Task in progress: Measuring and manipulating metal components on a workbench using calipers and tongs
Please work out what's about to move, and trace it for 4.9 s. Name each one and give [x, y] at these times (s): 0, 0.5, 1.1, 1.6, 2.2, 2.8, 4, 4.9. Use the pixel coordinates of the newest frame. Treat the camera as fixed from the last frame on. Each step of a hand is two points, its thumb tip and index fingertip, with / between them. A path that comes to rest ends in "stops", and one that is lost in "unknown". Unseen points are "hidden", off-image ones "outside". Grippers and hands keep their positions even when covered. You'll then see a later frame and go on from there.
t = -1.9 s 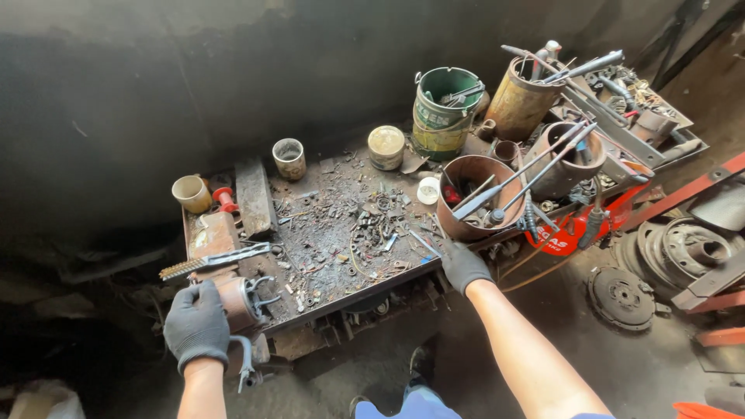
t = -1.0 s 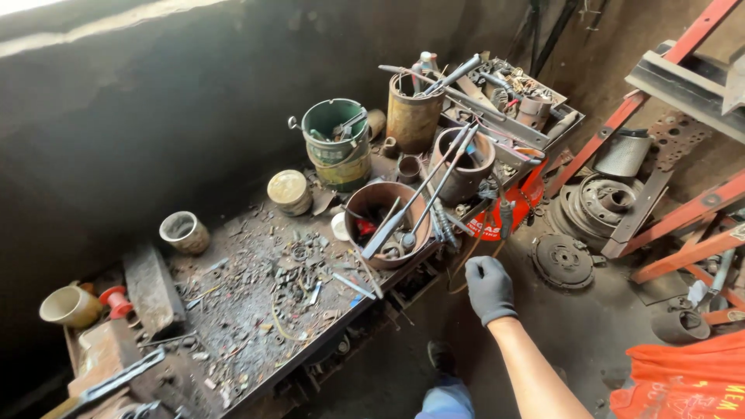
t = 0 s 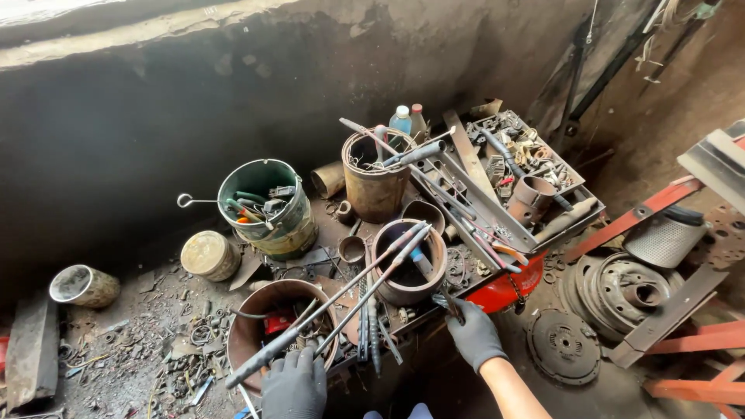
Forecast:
short bent metal rod: [390, 342] [390, 342] [390, 342] [390, 342] [390, 342] [390, 342] [401, 327] [398, 326]
left hand: [321, 362]/[312, 346] [322, 361]/[315, 343] [323, 356]/[322, 340] [322, 355]/[319, 341] [325, 346]/[318, 342] [332, 350]/[326, 346] [329, 358]/[325, 344] [337, 354]/[330, 352]
right hand: [450, 317]/[448, 299] [450, 314]/[448, 310] [448, 314]/[447, 309] [449, 313]/[447, 310] [448, 314]/[447, 312] [448, 315]/[445, 306] [418, 354]/[414, 339] [414, 351]/[401, 327]

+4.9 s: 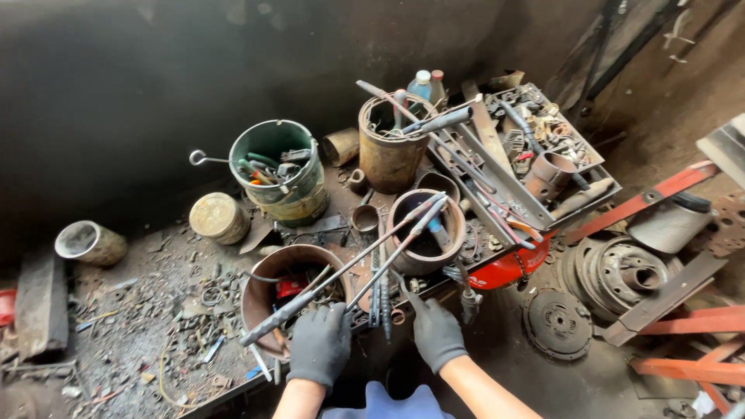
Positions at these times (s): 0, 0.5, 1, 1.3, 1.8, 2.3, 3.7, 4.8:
long thin soldering iron: [388, 264] [388, 259] [389, 262] [387, 261] [389, 259] [389, 261] [402, 267] [413, 284]
gray wire brush: [375, 292] [371, 288] [369, 292] [369, 287] [366, 283] [413, 314] [458, 239] [458, 243]
left hand: [349, 315]/[343, 314] [346, 316]/[343, 306] [347, 320]/[343, 306] [344, 316]/[343, 306] [345, 318]/[343, 305] [347, 311]/[341, 308] [388, 322]/[387, 304] [400, 339]/[413, 332]
right hand: [422, 317]/[410, 294] [363, 329]/[367, 313] [361, 325]/[360, 327] [364, 315]/[363, 296] [353, 309]/[364, 287] [423, 358]/[414, 331] [463, 266]/[461, 240] [469, 259]/[464, 238]

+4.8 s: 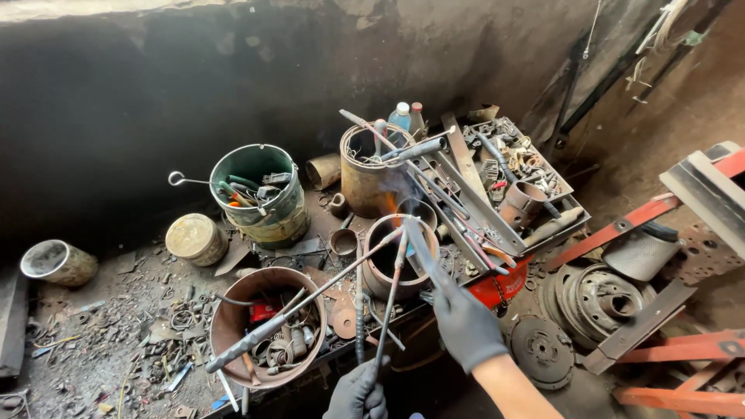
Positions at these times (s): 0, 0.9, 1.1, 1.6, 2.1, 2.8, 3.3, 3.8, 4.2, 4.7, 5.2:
long soldering iron with thick gray handle: [311, 298] [311, 298] [311, 298] [311, 298] [311, 298] [311, 298] [311, 298] [328, 285] [317, 279] [309, 300] [307, 301]
long thin soldering iron: [389, 310] [387, 307] [388, 304] [388, 302] [380, 293] [363, 281] [364, 279] [356, 286] stops
gray wire brush: [430, 268] [421, 243] [429, 235] [429, 242] [454, 256] [447, 291] [435, 298] [441, 295] [432, 275] [404, 217] [402, 223]
left hand: [373, 366]/[387, 359] [373, 367]/[386, 361] [372, 364]/[386, 360] [372, 363]/[380, 354] [355, 361]/[355, 347] [316, 331]/[318, 311] [323, 330]/[321, 310] [291, 321]/[287, 312] [279, 327]/[266, 331] [265, 358]/[250, 356] [262, 361]/[247, 367]
right hand: [439, 284]/[436, 263] [431, 265]/[427, 248] [444, 259]/[434, 236] [443, 271]/[435, 248] [460, 281]/[459, 254] [451, 325]/[454, 298] [439, 332]/[443, 305] [441, 329]/[450, 303] [432, 307]/[440, 280] [411, 238]/[409, 218] [411, 252]/[410, 228]

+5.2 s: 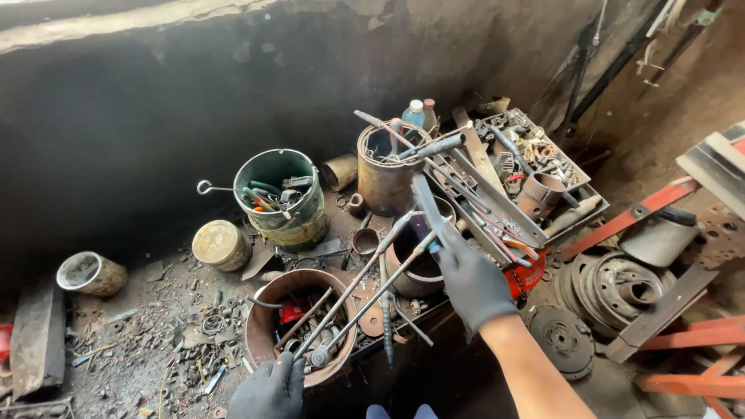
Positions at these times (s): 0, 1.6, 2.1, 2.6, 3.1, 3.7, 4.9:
long soldering iron with thick gray handle: [340, 303] hidden hidden hidden [358, 277] [358, 274] [353, 282]
long thin soldering iron: [383, 287] [383, 287] [383, 287] [383, 287] [383, 287] [383, 287] [392, 275]
gray wire brush: [435, 221] [421, 251] [427, 256] [473, 240] [487, 290] stops
right hand: [447, 249]/[443, 226] [433, 281]/[434, 249] [436, 286]/[435, 255] [479, 269]/[478, 244] [490, 321]/[502, 297] [494, 324]/[494, 300] [496, 323]/[494, 297]

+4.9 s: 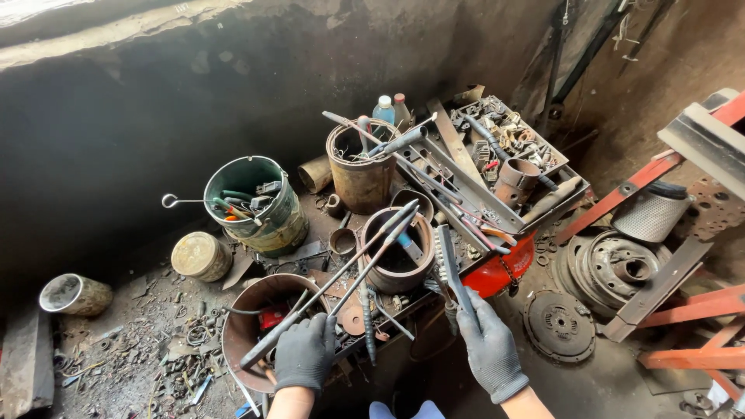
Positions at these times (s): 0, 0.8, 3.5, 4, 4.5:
long thin soldering iron: [365, 271] [365, 274] outside stops
left hand: [332, 321]/[324, 332] [342, 325]/[327, 327] outside outside outside

